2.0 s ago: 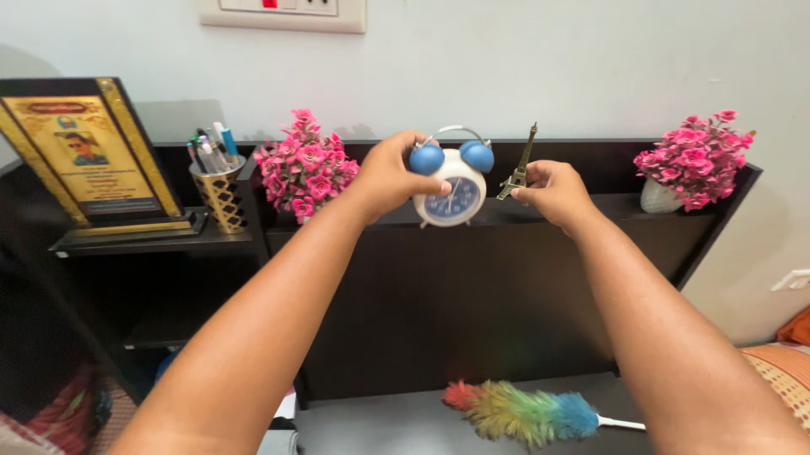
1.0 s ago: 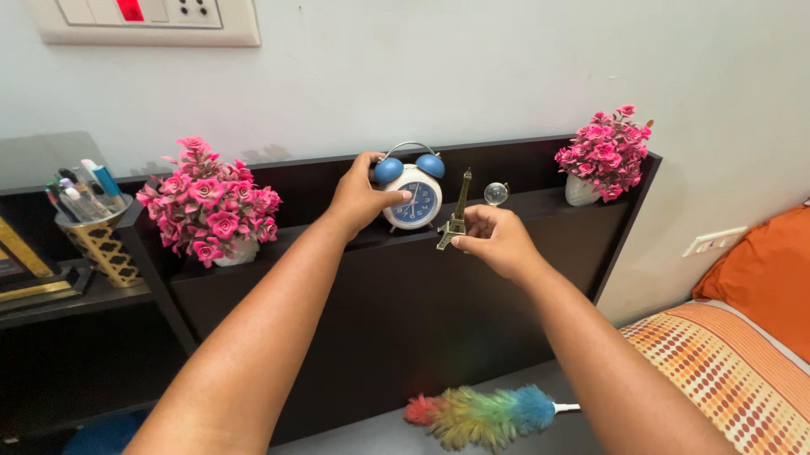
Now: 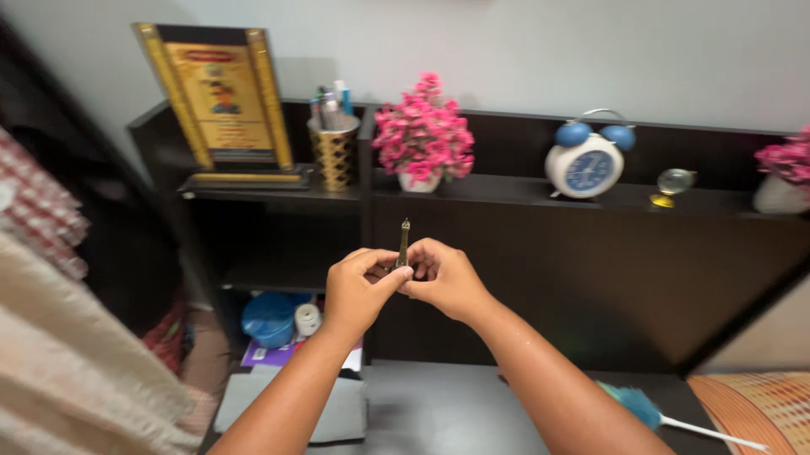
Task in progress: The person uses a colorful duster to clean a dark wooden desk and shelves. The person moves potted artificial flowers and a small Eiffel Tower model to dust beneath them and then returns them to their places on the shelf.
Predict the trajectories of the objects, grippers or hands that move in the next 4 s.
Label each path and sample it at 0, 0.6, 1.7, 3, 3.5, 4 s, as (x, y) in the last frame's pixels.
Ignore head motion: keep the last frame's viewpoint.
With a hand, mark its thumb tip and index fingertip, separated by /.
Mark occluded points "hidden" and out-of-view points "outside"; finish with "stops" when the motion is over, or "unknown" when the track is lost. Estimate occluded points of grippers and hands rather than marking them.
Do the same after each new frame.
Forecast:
small Eiffel Tower model: (404, 253) (287, 269) (260, 243) (250, 233) stops
gold lattice pen holder with pens: (334, 152) (334, 152) (334, 152) (359, 154) (317, 195) (310, 260)
left hand: (407, 272)/(401, 256) (292, 272)/(285, 267) (267, 245)/(255, 238) (344, 174)/(322, 135) (299, 196)/(268, 160) (290, 262)/(269, 236)
right hand: (400, 287)/(405, 265) (322, 308)/(328, 281) (318, 229)/(332, 207) (339, 178)/(363, 150) (286, 228)/(312, 190) (273, 295)/(301, 252)

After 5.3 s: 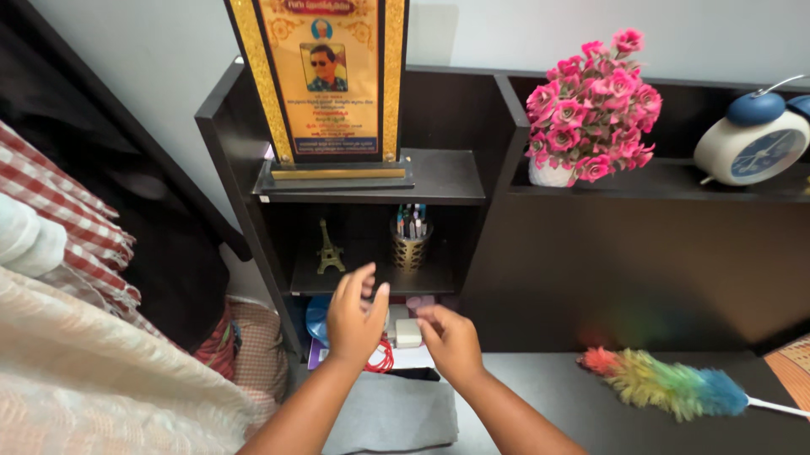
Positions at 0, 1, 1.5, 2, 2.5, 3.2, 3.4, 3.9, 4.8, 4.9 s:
coiled red cable: (381, 356) (381, 356) (354, 346) (359, 353) (349, 350) (308, 289) (304, 284) (319, 274) (312, 253) (312, 253)
white charger plug: (408, 332) (408, 332) (374, 324) (377, 332) (380, 330) (346, 275) (343, 269) (353, 266) (365, 259) (381, 244)
left hand: (385, 290)/(374, 269) (349, 404)/(347, 373) (351, 347)/(337, 337) (351, 354)/(350, 353) (344, 346)/(343, 345) (303, 275)/(307, 274) (304, 270)/(306, 273) (322, 259)/(321, 261) (324, 289)/(312, 263) (327, 304)/(317, 280)
right hand: (420, 321)/(416, 310) (386, 364)/(389, 324) (374, 341)/(372, 304) (376, 349)/(376, 312) (376, 351)/(381, 310) (341, 297)/(349, 251) (339, 290)/(347, 244) (349, 284)/(357, 252) (367, 289)/(364, 265) (372, 297)/(373, 281)

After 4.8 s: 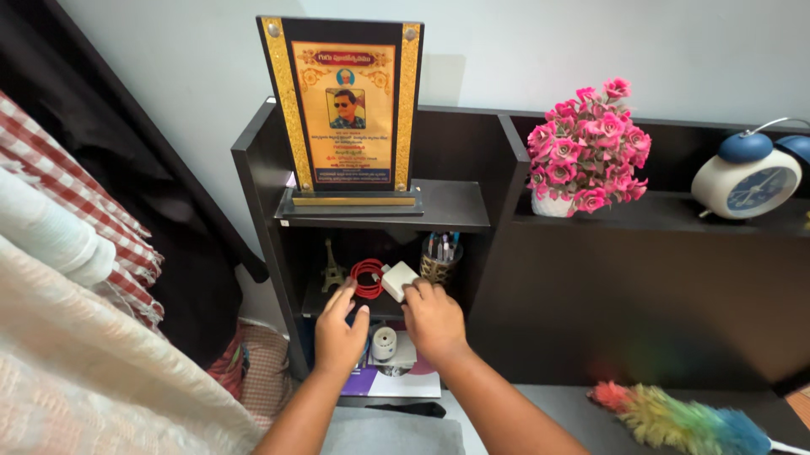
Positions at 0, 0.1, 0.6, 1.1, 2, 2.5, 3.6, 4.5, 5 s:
white charger plug: (400, 281) (416, 268) (416, 268) (416, 268) (416, 268) (416, 268) (416, 268) (416, 268) hidden
rainbow feather duster: (688, 423) (688, 423) (688, 423) (688, 423) (688, 423) (688, 423) (688, 423) (682, 404) (742, 454)
left hand: (364, 308)/(354, 281) (367, 323)/(359, 298) (390, 412)/(381, 384) (394, 421)/(373, 385) (388, 394)/(373, 348) (403, 408)/(387, 367) outside/(558, 420) outside/(561, 435) outside/(565, 434)
right hand: (406, 310)/(405, 286) (411, 318)/(412, 302) (435, 417)/(434, 404) (422, 412)/(431, 384) (422, 328)/(428, 297) (451, 362)/(450, 334) outside/(733, 447) outside outside

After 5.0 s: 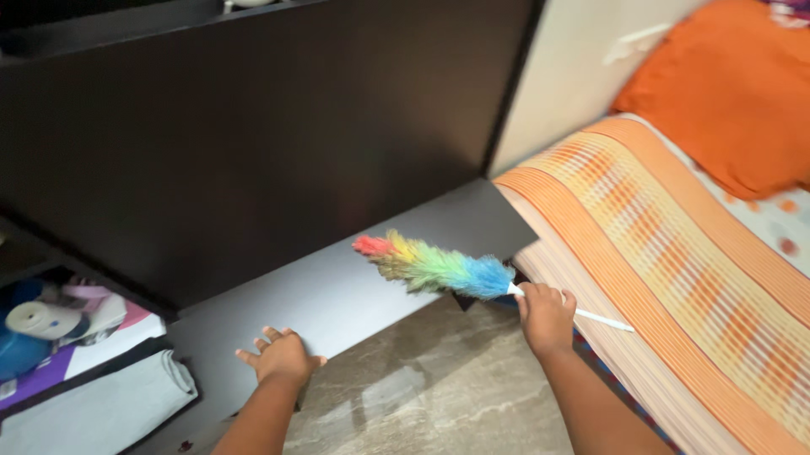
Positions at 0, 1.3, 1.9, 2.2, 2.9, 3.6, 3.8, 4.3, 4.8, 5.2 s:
rainbow feather duster: (440, 268) outside outside outside hidden hidden hidden hidden hidden hidden
left hand: (323, 363)/(283, 333) outside outside outside unknown
right hand: (517, 297)/(521, 287) outside outside unknown

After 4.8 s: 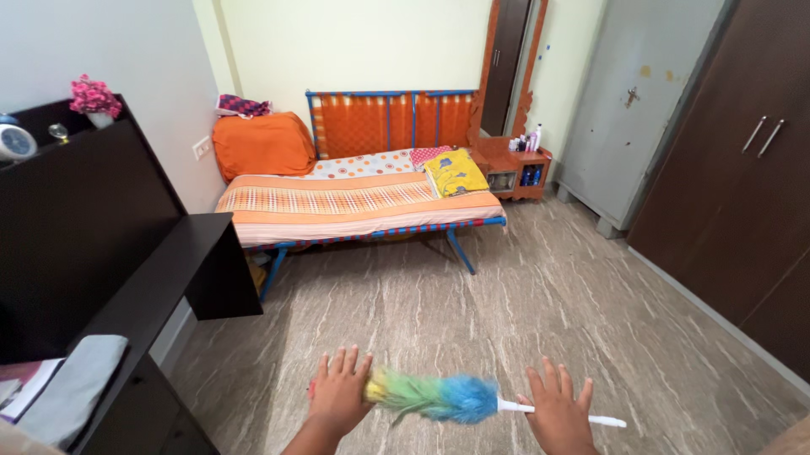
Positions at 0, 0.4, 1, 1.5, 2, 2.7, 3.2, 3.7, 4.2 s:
rainbow feather duster: (419, 396) (449, 422) outside outside outside outside hidden hidden hidden
left hand: (374, 403)/(369, 354) (381, 444)/(363, 374) outside outside outside outside unknown
right hand: (521, 399)/(532, 371) (556, 442)/(571, 409) outside outside outside unknown

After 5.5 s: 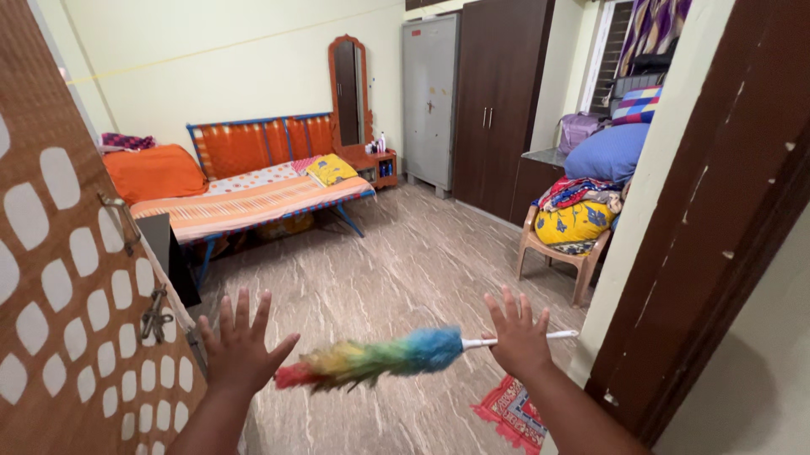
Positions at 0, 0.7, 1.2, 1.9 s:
rainbow feather duster: (382, 358) (385, 351) (390, 322) (368, 260)
left hand: (295, 338)/(264, 293) (307, 326)/(279, 283) (330, 301)/(304, 260) (343, 270)/(339, 262)
right hand: (484, 336)/(489, 295) (482, 325)/(490, 286) (480, 298)/(486, 263) (442, 246)/(449, 217)

